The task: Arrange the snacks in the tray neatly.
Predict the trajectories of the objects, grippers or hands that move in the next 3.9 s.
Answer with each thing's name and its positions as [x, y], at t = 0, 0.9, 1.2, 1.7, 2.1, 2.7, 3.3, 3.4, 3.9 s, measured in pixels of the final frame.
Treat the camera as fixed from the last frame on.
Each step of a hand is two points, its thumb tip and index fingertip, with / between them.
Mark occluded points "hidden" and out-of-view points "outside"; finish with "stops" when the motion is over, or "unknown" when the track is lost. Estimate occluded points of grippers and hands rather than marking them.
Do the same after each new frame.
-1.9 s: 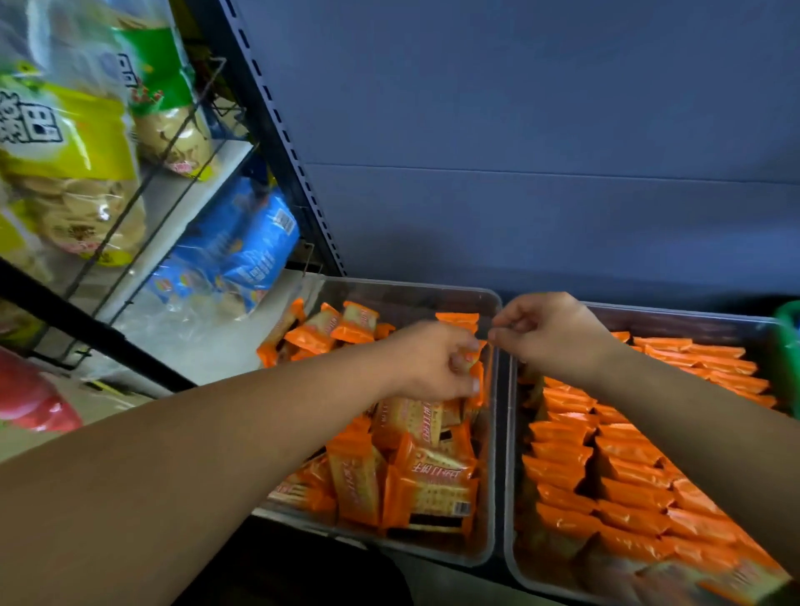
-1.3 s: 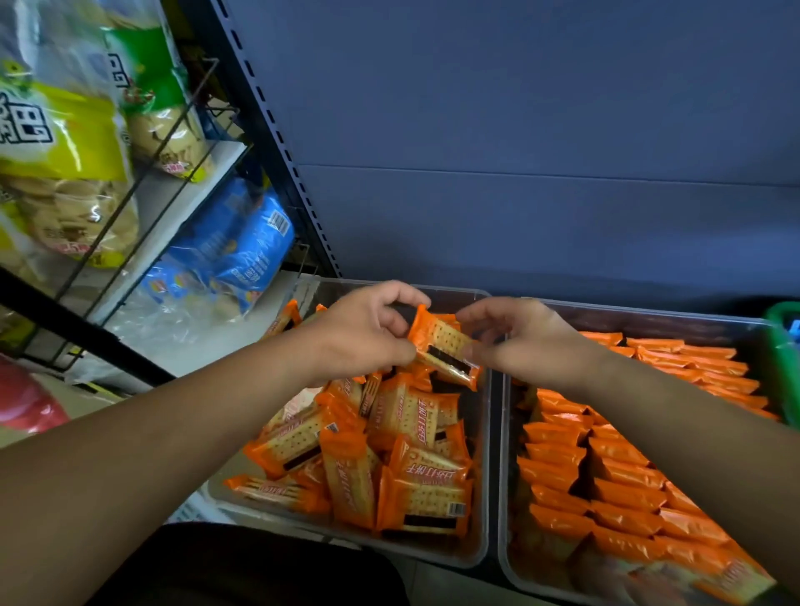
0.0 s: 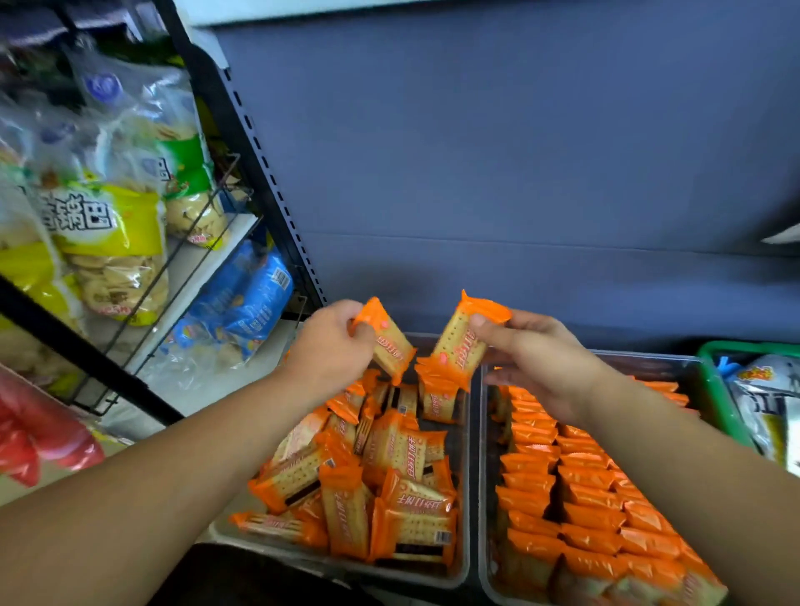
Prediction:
orange cracker packet: [468, 337] [480, 362] [470, 375] [485, 354] [474, 336] [493, 332] [485, 333] [481, 334] [434, 378]
orange cracker packet: [385, 339] [412, 366] [428, 376] [448, 387] [466, 379] [473, 369] [466, 370] [464, 371] [430, 406]
orange cracker packet: [402, 447] [402, 447] [402, 447] [402, 447] [402, 447] [403, 465] [407, 464] [410, 460] [384, 441]
left hand: [369, 324]/[377, 333] [408, 337]/[410, 326] [431, 349]/[433, 342] [449, 368]/[448, 356] [454, 348]/[453, 331] [439, 461]/[448, 417] [424, 483]/[440, 441] [419, 484]/[440, 439] [383, 469]/[397, 429]
right hand: [471, 322]/[465, 329] [482, 326]/[471, 339] [460, 364]/[442, 352] [484, 383]/[479, 360] [464, 365]/[466, 346] [474, 347]/[484, 339] [469, 349]/[479, 342] [465, 349]/[476, 341] [424, 400]/[433, 366]

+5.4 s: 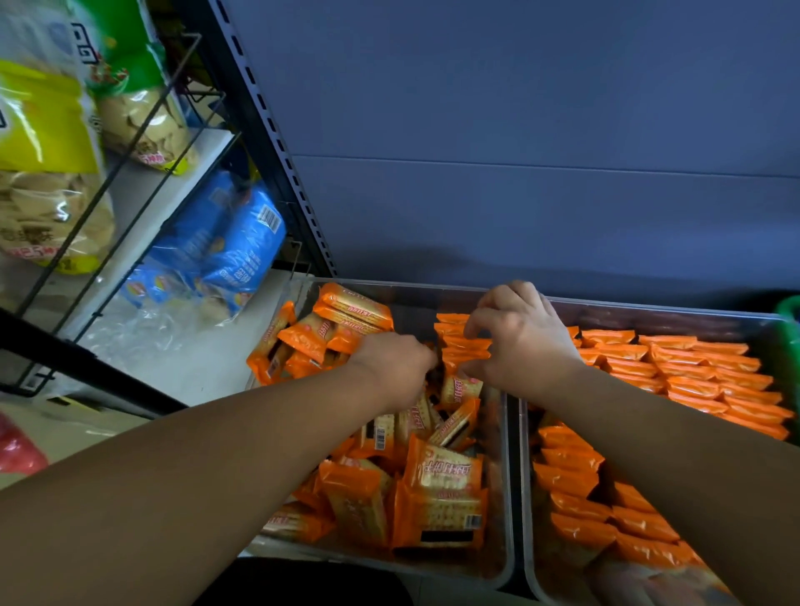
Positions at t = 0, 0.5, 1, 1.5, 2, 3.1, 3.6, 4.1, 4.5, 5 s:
orange cracker packet: [461, 379] [453, 399] stops
orange cracker packet: hidden [422, 313] [502, 322] [472, 347] [473, 346] [458, 359] [464, 361] [474, 344] [477, 342] [473, 327]
orange cracker packet: hidden hidden hidden hidden hidden [398, 435] [398, 435] [398, 435] [403, 432] [387, 368]
left hand: [424, 376]/[422, 366] [393, 286]/[413, 290] [433, 356]/[437, 345] [429, 410]/[431, 395] [422, 429]/[414, 413] [431, 418]/[427, 400] [452, 410]/[432, 390] [444, 390]/[425, 387] [426, 452]/[425, 409] [388, 332]/[383, 300]
right hand: [455, 367]/[463, 329] [458, 332]/[463, 283] [508, 309]/[515, 286] [473, 337]/[469, 306] [474, 334]/[473, 304] [454, 363]/[445, 321] [459, 367]/[453, 331] [470, 351]/[471, 317] [470, 344]/[482, 314] [467, 324]/[483, 298]

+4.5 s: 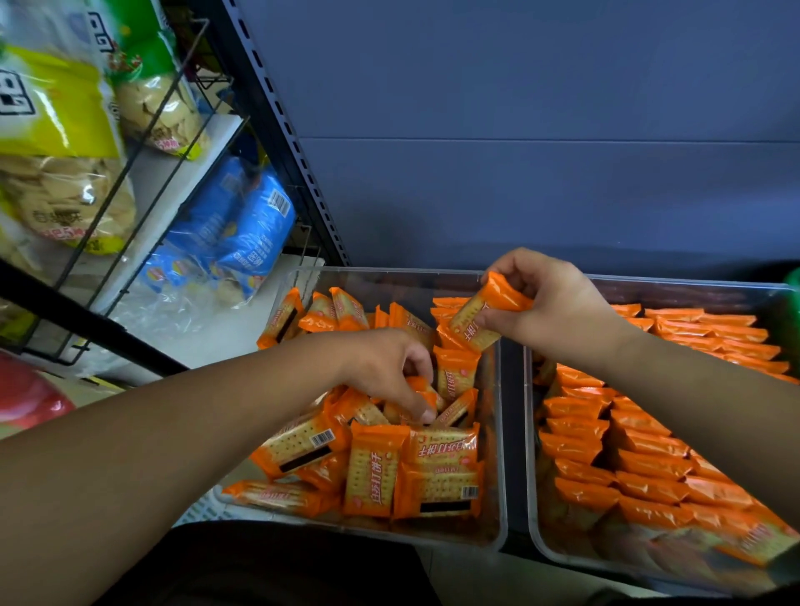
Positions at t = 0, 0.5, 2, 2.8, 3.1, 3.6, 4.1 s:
orange cracker packet: [482, 315] [478, 300] [497, 321] [455, 331] [460, 330] [466, 322] [472, 345]
orange cracker packet: [412, 402] [396, 341] [405, 350] stops
orange cracker packet: [442, 447] [442, 447] [454, 431] [342, 304] [391, 301] [402, 321] [402, 321]
orange cracker packet: hidden hidden hidden [405, 408] [405, 408] [405, 408] [422, 413]
left hand: [435, 421]/[434, 383] [396, 307]/[391, 277] [452, 449]/[442, 420] [361, 294]/[340, 277] [397, 306]/[374, 262] [447, 339]/[449, 307] [432, 428]/[433, 393]
right hand: [475, 317]/[486, 288] [472, 297]/[487, 272] [484, 305]/[495, 291] [447, 312]/[457, 308] [466, 306]/[467, 301] [485, 304]/[466, 298] [460, 354]/[450, 321]

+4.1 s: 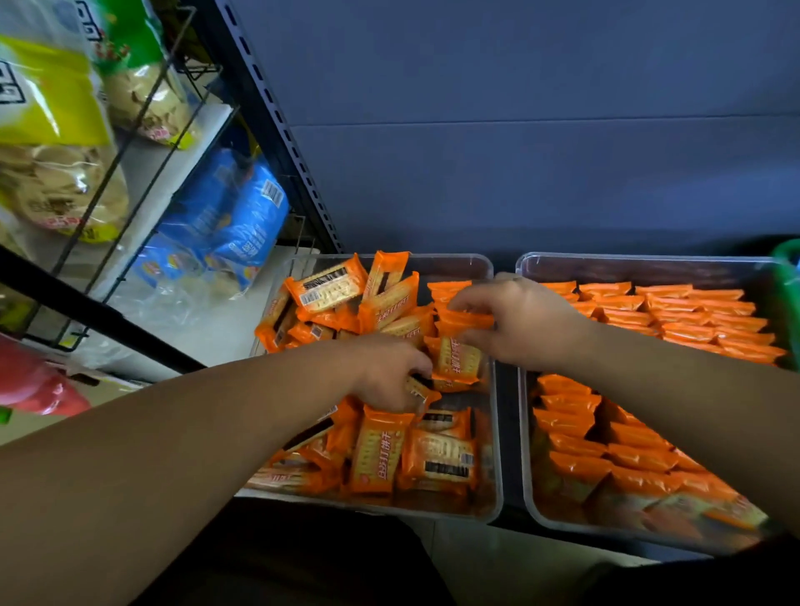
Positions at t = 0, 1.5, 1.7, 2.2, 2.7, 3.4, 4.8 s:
orange cracker packet: [465, 325] [450, 386] [450, 386] [450, 386] [450, 386] [450, 386] hidden
orange cracker packet: [419, 394] [470, 302] [438, 303] [484, 332] [482, 347] [488, 359] [443, 397]
orange cracker packet: [440, 460] [440, 460] [440, 460] [440, 460] [440, 460] [450, 462] [377, 317]
left hand: [428, 408]/[430, 375] [510, 356]/[450, 330] [460, 350]/[429, 334] [457, 350]/[466, 338] [461, 433]/[454, 398] [437, 493]/[448, 424] [395, 352]/[370, 304]
right hand: [454, 334]/[443, 303] [438, 309]/[452, 294] [432, 293]/[439, 296] [505, 317]/[527, 258] [495, 333]/[489, 318] [494, 346]/[494, 325] [453, 372]/[441, 356]

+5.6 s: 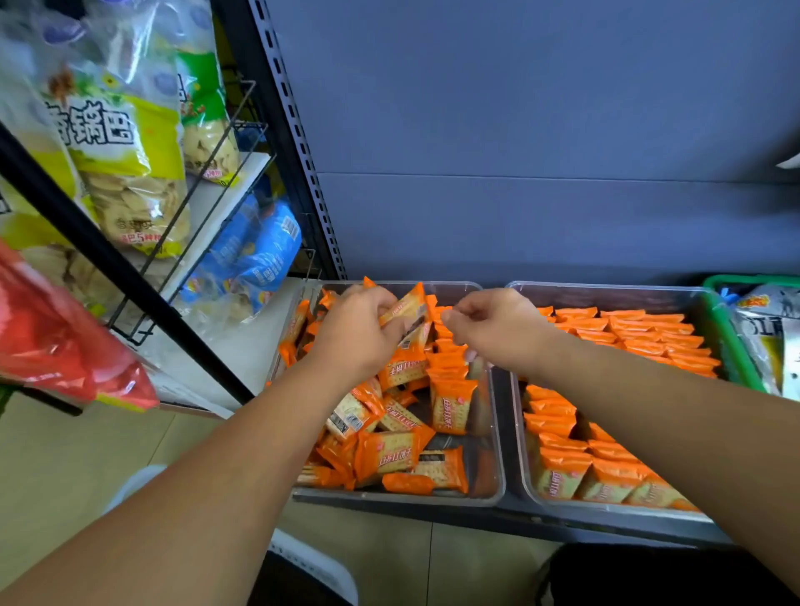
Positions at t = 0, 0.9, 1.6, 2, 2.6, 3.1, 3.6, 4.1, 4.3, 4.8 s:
orange cracker packet: hidden [500, 357] [502, 353] [479, 356] [449, 408] [446, 432] [446, 432] hidden hidden hidden
orange cracker packet: [390, 452] [390, 452] [420, 462] [434, 433] [373, 394] [398, 375] [441, 399] [450, 401] [450, 424] hidden
orange cracker packet: hidden hidden hidden hidden [404, 439] [404, 439] [404, 439] [411, 445] [411, 449] [451, 448]
left hand: [409, 316]/[400, 302] [460, 355]/[468, 334] [449, 480]/[464, 440] [425, 440]/[437, 429] [404, 397]/[399, 382] [383, 400]/[401, 360] [434, 374]/[422, 337] [406, 429]/[419, 396] [409, 432]/[419, 409] [456, 452]/[465, 426]
right hand: [443, 310]/[449, 325] [477, 349]/[479, 325] [472, 349]/[487, 323] [474, 350]/[473, 328] [455, 401]/[445, 381] [454, 413]/[452, 386] [422, 388]/[415, 333] [447, 393]/[444, 370] [454, 413]/[450, 391] [465, 406]/[448, 386]

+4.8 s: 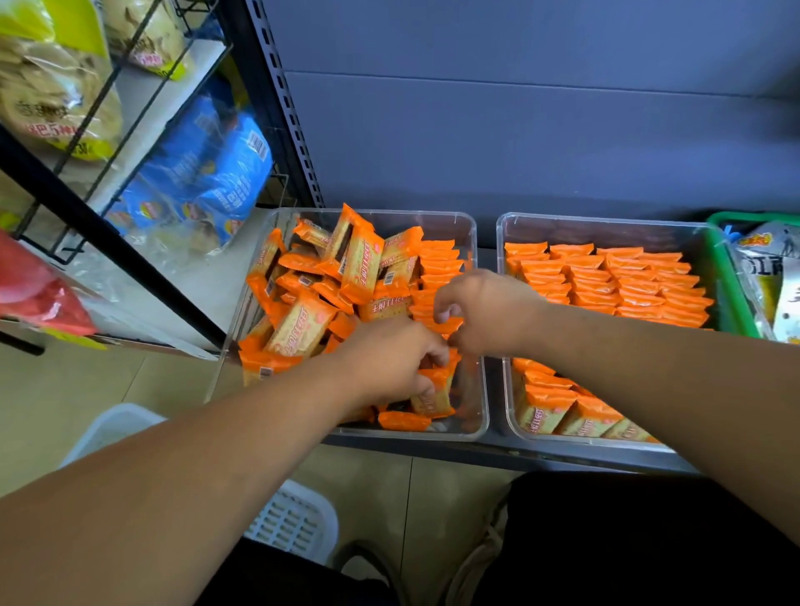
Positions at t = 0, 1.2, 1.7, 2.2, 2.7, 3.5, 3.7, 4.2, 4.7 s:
orange cracker packet: [434, 385] [428, 401] [428, 401] hidden hidden hidden hidden hidden hidden
orange cracker packet: hidden [401, 359] [407, 311] [426, 395] [428, 411] [438, 406] [450, 401] [455, 411] [446, 409]
left hand: [439, 389]/[449, 364] [390, 321]/[398, 334] [379, 305]/[391, 309] [378, 365]/[400, 363] [420, 405]/[409, 409] [441, 392]/[435, 396] [456, 391]/[441, 392] [470, 400]/[451, 404] [369, 245]/[368, 250]
right hand: [450, 343]/[434, 322] [430, 349]/[405, 325] [420, 326]/[421, 298] [420, 393]/[412, 367] [425, 400]/[428, 395] [449, 332]/[448, 310] [456, 332]/[453, 305] [479, 338]/[470, 316] [450, 279]/[452, 277]

